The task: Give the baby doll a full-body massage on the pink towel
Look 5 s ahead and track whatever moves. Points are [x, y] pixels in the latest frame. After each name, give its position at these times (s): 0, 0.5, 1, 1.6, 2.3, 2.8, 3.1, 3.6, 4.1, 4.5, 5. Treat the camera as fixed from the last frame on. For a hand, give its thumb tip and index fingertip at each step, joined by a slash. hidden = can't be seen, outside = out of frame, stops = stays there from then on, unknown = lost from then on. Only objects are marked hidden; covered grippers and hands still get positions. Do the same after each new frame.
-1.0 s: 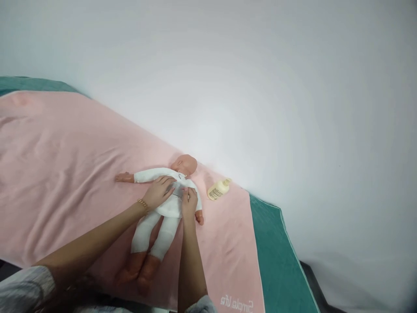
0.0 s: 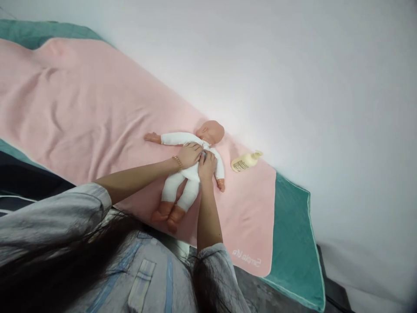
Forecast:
left hand: [201, 153]/[204, 151] [202, 154]/[206, 150] [194, 163]/[198, 162] [186, 180]/[193, 176] [188, 174]/[194, 171] [190, 168]/[193, 166] [192, 166]/[196, 161] [198, 156]/[197, 158] [203, 151]/[203, 153] [202, 152]/[205, 149] [202, 152]/[206, 149]
right hand: [204, 153]/[203, 149] [204, 153]/[205, 147] [207, 169]/[206, 162] [198, 179]/[192, 175] [199, 173]/[194, 170] [200, 171]/[197, 167] [204, 168]/[201, 163] [211, 160]/[205, 158] [209, 153]/[204, 152] [205, 152]/[207, 148] [204, 152]/[206, 148]

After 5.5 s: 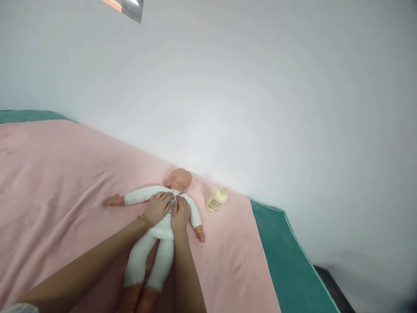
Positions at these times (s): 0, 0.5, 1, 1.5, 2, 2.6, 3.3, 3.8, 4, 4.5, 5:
left hand: [172, 202]/[175, 199] [162, 218]/[166, 218] [164, 222]/[160, 232] [160, 222]/[165, 225] [159, 224]/[165, 217] [162, 222]/[166, 215] [174, 196]/[173, 200] [172, 196]/[172, 198] [172, 196]/[172, 198] [173, 195]/[172, 196] [156, 223]/[161, 223]
right hand: [177, 201]/[175, 195] [183, 221]/[176, 219] [173, 228]/[164, 232] [174, 227]/[167, 225] [172, 228]/[170, 220] [171, 223]/[170, 216] [179, 197]/[174, 199] [177, 199]/[174, 196] [177, 198]/[173, 197] [176, 198]/[175, 193] [177, 227]/[169, 225]

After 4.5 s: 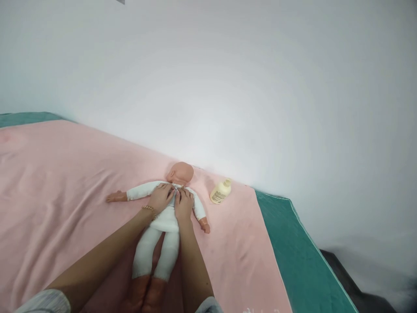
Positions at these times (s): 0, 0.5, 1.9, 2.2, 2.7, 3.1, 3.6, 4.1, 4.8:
left hand: [175, 189]/[175, 190] [159, 217]/[164, 217] [166, 213]/[168, 215] [165, 211]/[168, 213] [167, 202]/[168, 206] [173, 190]/[174, 192] [172, 193]/[174, 192] [172, 194]/[174, 190] [165, 205]/[169, 198]
right hand: [179, 191]/[177, 187] [181, 220]/[172, 218] [179, 212]/[171, 216] [181, 209]/[174, 212] [182, 201]/[175, 207] [182, 192]/[177, 193] [178, 194]/[177, 190] [178, 194]/[178, 188] [186, 203]/[182, 198]

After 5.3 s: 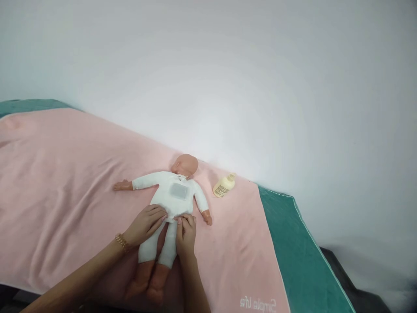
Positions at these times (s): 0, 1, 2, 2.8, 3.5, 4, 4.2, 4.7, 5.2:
left hand: [164, 217]/[168, 218] [168, 208]/[172, 207] [171, 206]/[175, 204] [178, 187]/[178, 187] [178, 188]/[179, 184] [177, 188]/[179, 182] [174, 193]/[177, 186] [164, 216]/[170, 216] [165, 209]/[171, 210]
right hand: [181, 219]/[173, 219] [181, 209]/[176, 208] [179, 206]/[174, 203] [183, 187]/[180, 188] [182, 186]/[180, 182] [182, 187]/[182, 180] [186, 195]/[186, 186] [179, 219]/[172, 216] [181, 213]/[174, 210]

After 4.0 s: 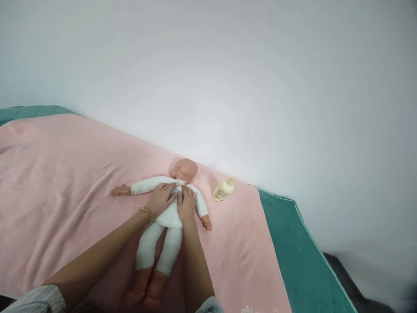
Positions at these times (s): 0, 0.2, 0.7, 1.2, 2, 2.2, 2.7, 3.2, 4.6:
left hand: [176, 192]/[178, 186] [172, 198]/[176, 190] [163, 221]/[169, 222] [164, 214]/[169, 215] [169, 209]/[172, 211] [169, 208]/[171, 211] [172, 205]/[173, 209] [175, 190]/[177, 191] [175, 193]/[179, 186]
right hand: [181, 191]/[181, 184] [185, 199]/[185, 190] [178, 225]/[170, 221] [179, 219]/[172, 215] [181, 210]/[174, 211] [180, 210]/[173, 211] [180, 206]/[174, 208] [183, 193]/[182, 187] [179, 194]/[181, 184]

